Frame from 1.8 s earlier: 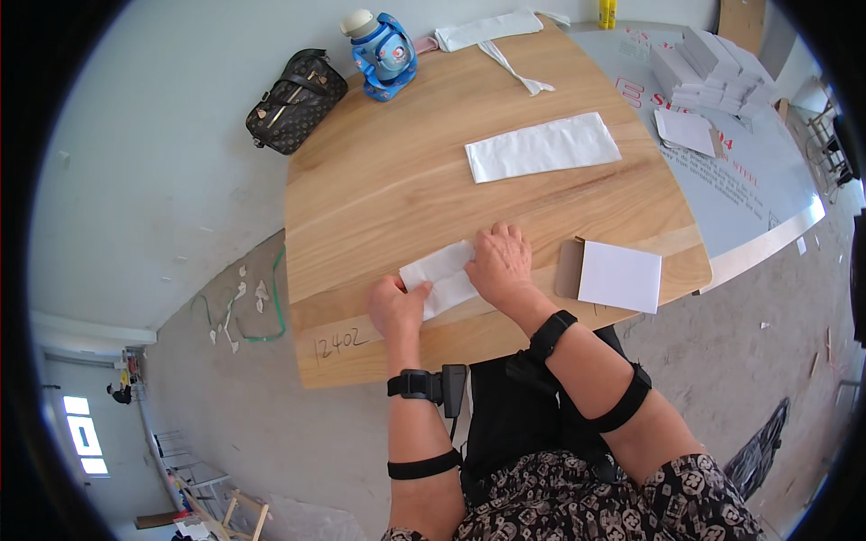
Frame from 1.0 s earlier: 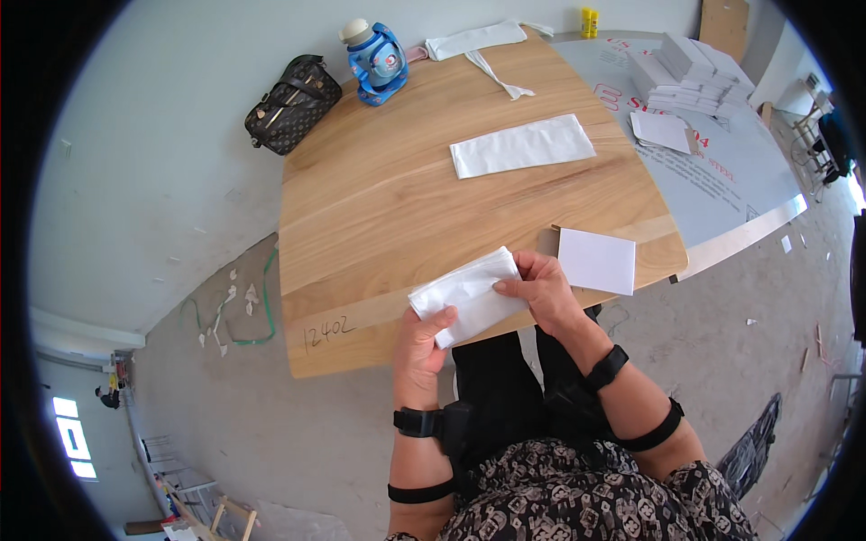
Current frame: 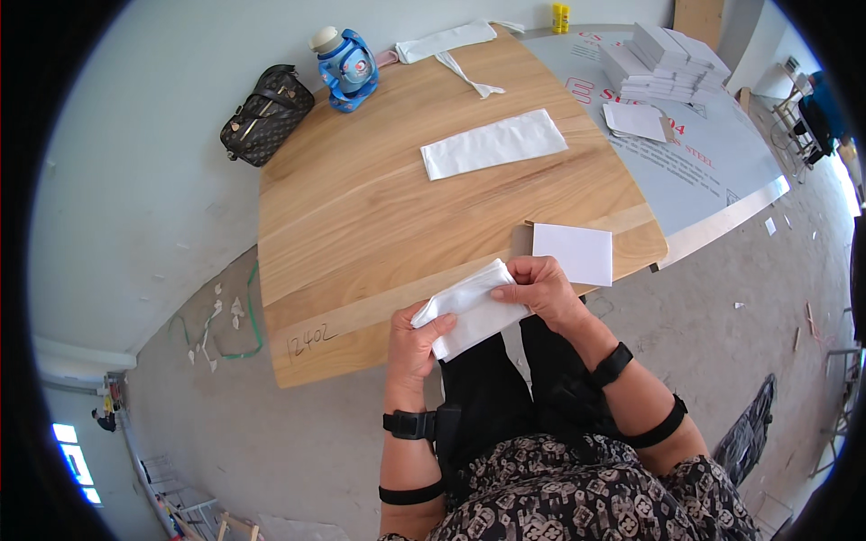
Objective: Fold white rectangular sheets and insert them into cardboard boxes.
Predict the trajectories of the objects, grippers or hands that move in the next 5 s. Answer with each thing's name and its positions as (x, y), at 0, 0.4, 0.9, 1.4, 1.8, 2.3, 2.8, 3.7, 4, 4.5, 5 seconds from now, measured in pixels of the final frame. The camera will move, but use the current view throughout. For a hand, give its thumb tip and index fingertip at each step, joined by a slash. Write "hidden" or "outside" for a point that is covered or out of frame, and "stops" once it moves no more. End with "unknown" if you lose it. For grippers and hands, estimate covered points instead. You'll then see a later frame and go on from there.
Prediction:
folded white sheet: (470, 308) (491, 294) (485, 299) (496, 299) (466, 298) (463, 299) (461, 300) (519, 302) (478, 310) (458, 300) (478, 295)
left hand: (455, 319)/(453, 302) (470, 308)/(466, 284) (467, 301)/(468, 291) (480, 303)/(478, 290) (439, 310)/(430, 304) (476, 320)/(436, 285) (474, 344)/(430, 307) (395, 326)/(484, 302) (456, 322)/(470, 306) (451, 311)/(448, 302) (459, 297)/(459, 288)
right hand: (493, 292)/(491, 287) (519, 277)/(514, 271) (515, 299)/(513, 294) (515, 280)/(512, 283) (482, 280)/(490, 282) (489, 288)/(495, 276) (492, 286)/(496, 276) (522, 283)/(507, 275) (500, 282)/(492, 280) (474, 294)/(472, 287) (501, 278)/(504, 284)

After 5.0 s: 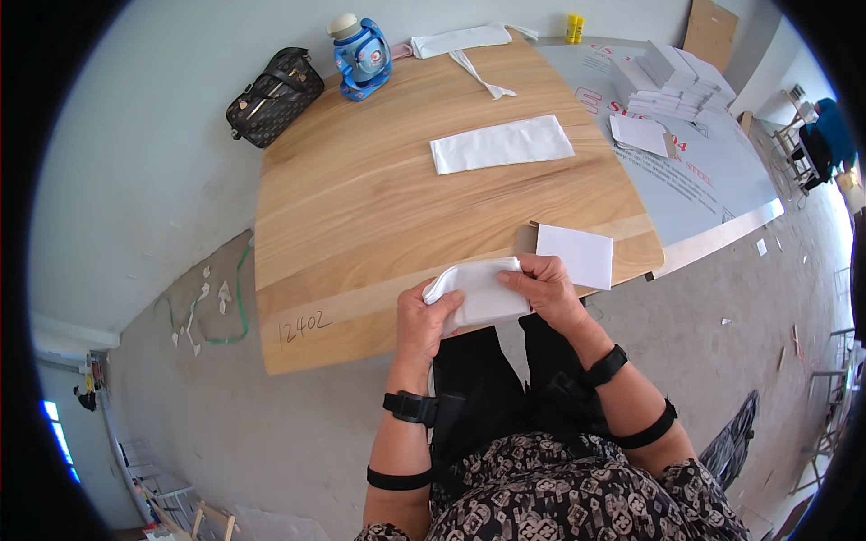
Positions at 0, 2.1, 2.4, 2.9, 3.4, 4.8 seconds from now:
folded white sheet: (479, 291) (495, 269) (497, 266) (526, 233) (543, 232) (556, 257)
small white cardboard box: (574, 254) (562, 270) (558, 271) (543, 256) (558, 265) (560, 281)
left hand: (460, 292)/(460, 283) (482, 271)/(484, 251) (488, 261)/(491, 249) (518, 231)/(518, 217) (531, 238)/(525, 236) (528, 255)/(538, 246)
right hand: (504, 275)/(506, 281) (562, 296)/(568, 229) (557, 297)/(564, 229) (521, 284)/(568, 212) (539, 280)/(582, 198) (582, 256)/(565, 243)

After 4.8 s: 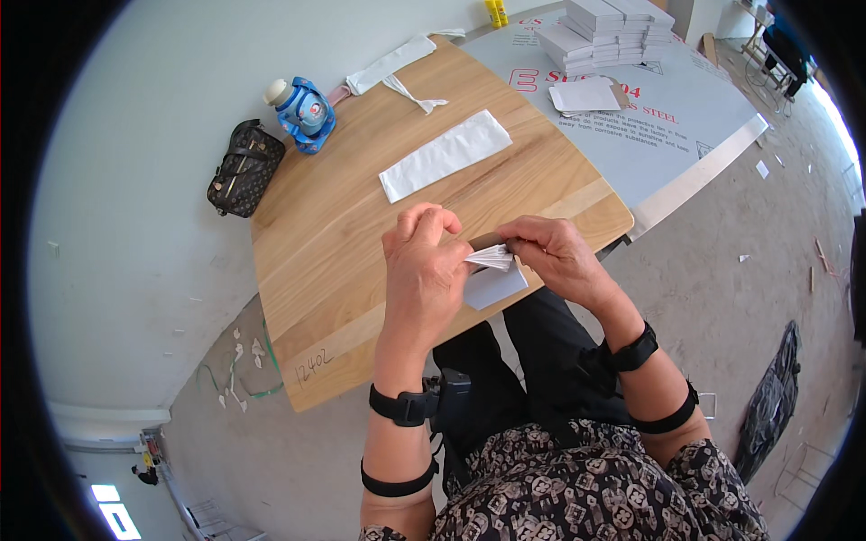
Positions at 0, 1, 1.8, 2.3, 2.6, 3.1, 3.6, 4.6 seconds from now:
folded white sheet: (490, 257) (475, 266) (489, 266) (498, 265) (494, 261) (500, 265) hidden hidden
small white cardboard box: (494, 280) (485, 286) (501, 281) (505, 276) (502, 275) (506, 276) (509, 270) (512, 256)
left hand: (461, 263)/(466, 253) (464, 273)/(463, 273) (476, 276)/(480, 270) (463, 279)/(482, 259) (451, 290)/(471, 253) (482, 261)/(485, 251) (477, 251)/(480, 254) (479, 268)/(492, 235)
right hand: (519, 248)/(498, 240) (490, 271)/(498, 265) (512, 260)/(522, 257) (524, 257)/(532, 257) (523, 255)/(531, 260) (528, 262)/(532, 264) (533, 257)/(530, 256) (539, 248)/(536, 243)

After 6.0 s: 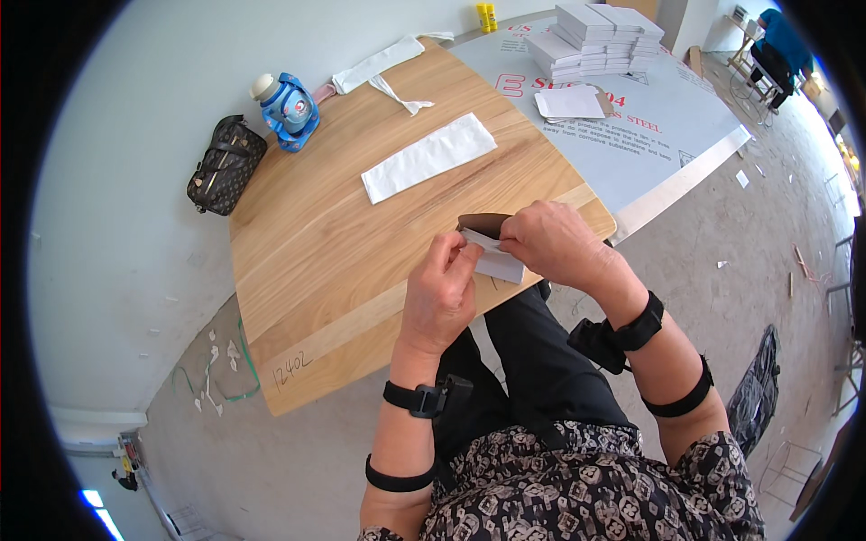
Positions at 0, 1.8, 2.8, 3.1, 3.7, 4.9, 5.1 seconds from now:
left hand: (461, 266)/(480, 249) (468, 266)/(481, 248) (473, 269)/(481, 248) (471, 270)/(477, 247) (470, 275)/(478, 235) (482, 279)/(492, 245) (480, 281)/(486, 251)
right hand: (505, 246)/(519, 247) (504, 247)/(519, 249) (508, 241)/(513, 241) (511, 242)/(513, 239) (521, 245)/(517, 239) (536, 231)/(530, 210) (513, 249)/(506, 243)

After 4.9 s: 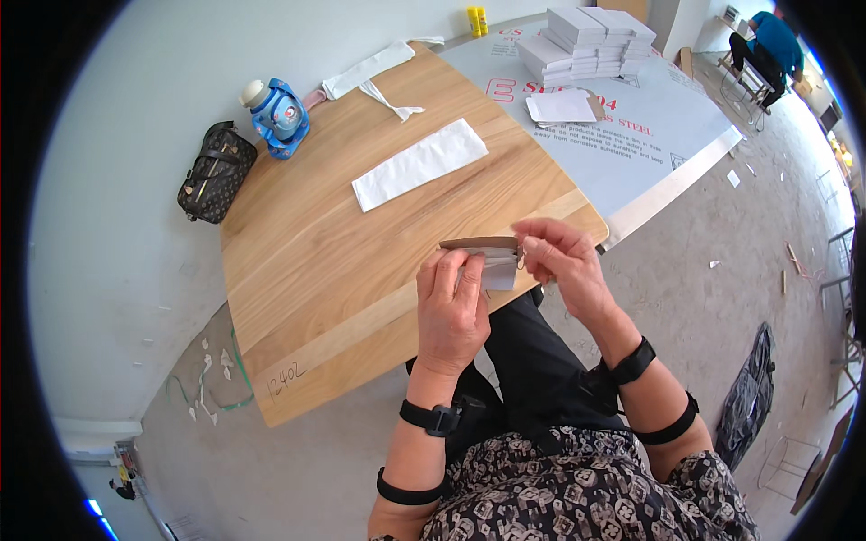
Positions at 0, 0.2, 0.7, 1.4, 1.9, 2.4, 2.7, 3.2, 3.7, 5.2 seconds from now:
small white cardboard box: (494, 268) (496, 272) (483, 273) (482, 272) (484, 273) (484, 274) (480, 273) (486, 269) (468, 254) (466, 275)
left hand: (475, 288)/(485, 255) (474, 290)/(479, 260) (445, 265)/(447, 253) (457, 264)/(455, 254) (456, 272)/(461, 254) (472, 264)/(465, 255) (469, 266)/(467, 261) (470, 272)/(467, 255) (464, 265)/(449, 245) (438, 278)/(433, 264)
right hand: (529, 239)/(523, 218) (506, 257)/(499, 251) (503, 260)/(497, 253) (516, 260)/(498, 246) (517, 271)/(498, 248) (497, 271)/(499, 253) (493, 260)/(496, 258) (507, 265)/(500, 244) (452, 285)/(490, 220) (488, 302)/(482, 235)

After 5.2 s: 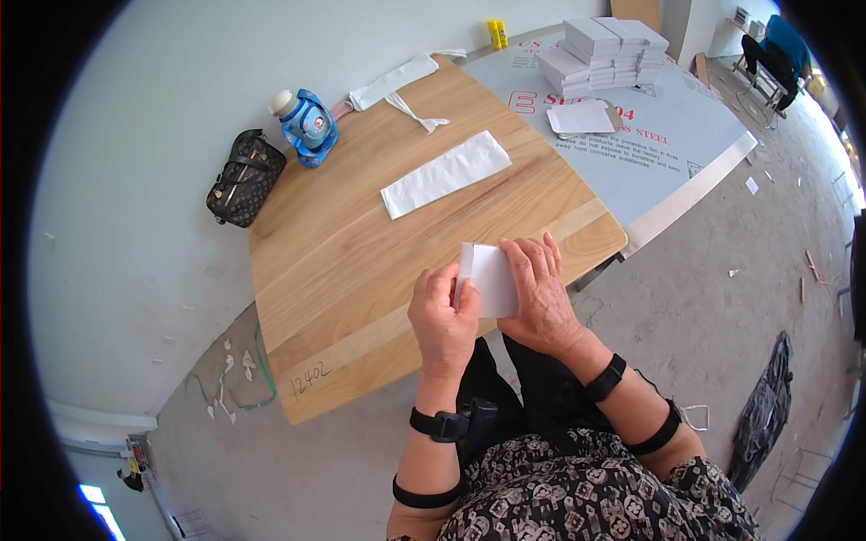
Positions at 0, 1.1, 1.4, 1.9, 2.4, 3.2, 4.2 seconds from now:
small white cardboard box: (490, 280) (489, 280) (486, 272) (511, 260) (512, 273) stops
left hand: (464, 282)/(459, 269) (462, 280)/(463, 276) (464, 280)/(468, 264) (494, 281)/(503, 250) (496, 279)/(500, 255) (487, 280)/(485, 258) (490, 274)/(490, 259)
right hand: (510, 307)/(505, 242) (511, 301)/(503, 241) (490, 295)/(501, 234) (502, 288)/(525, 226) (521, 257)/(509, 238) (530, 266)/(515, 248) (517, 268)/(517, 254)

